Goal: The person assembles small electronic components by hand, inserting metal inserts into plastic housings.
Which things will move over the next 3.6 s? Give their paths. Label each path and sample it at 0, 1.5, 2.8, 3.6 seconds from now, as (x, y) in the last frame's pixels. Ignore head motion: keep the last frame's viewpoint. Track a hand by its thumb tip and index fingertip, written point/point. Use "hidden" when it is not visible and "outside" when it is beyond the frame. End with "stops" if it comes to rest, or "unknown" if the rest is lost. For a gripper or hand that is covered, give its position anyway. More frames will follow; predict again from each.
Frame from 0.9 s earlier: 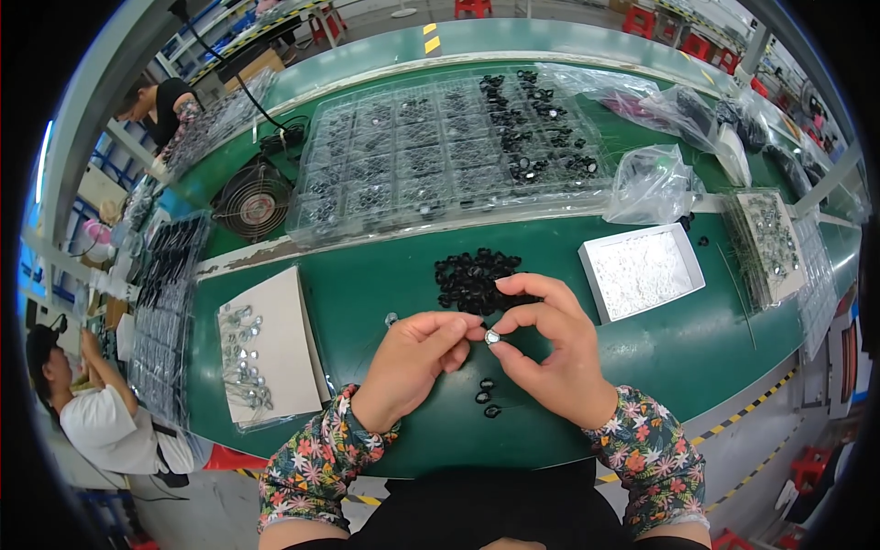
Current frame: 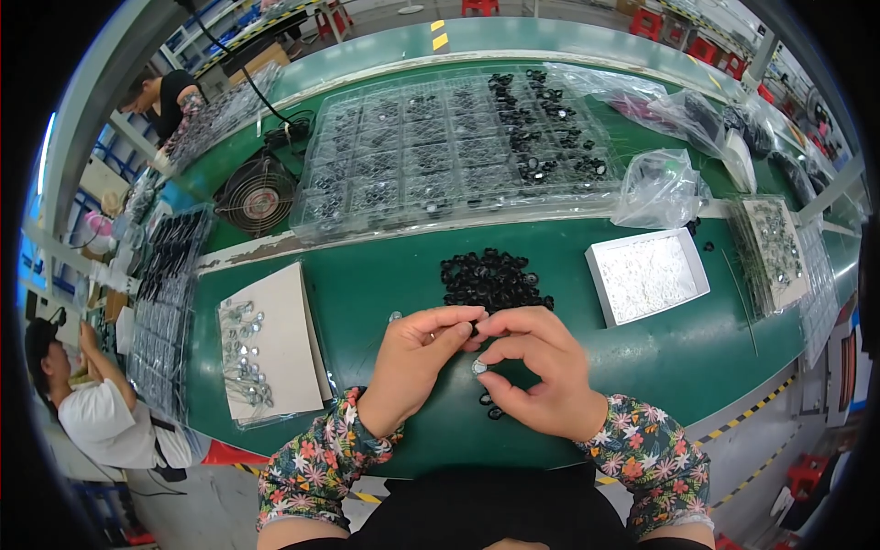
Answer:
small round silver metal insert: (478, 367) (490, 341) (491, 344) (483, 337)
left hand: (470, 328)/(488, 311) (479, 355)/(487, 324) (481, 351)/(494, 330) (475, 343)/(486, 322)
right hand: (492, 375)/(496, 359) (501, 350)/(511, 334) (507, 351)/(514, 342) (497, 349)/(499, 335)

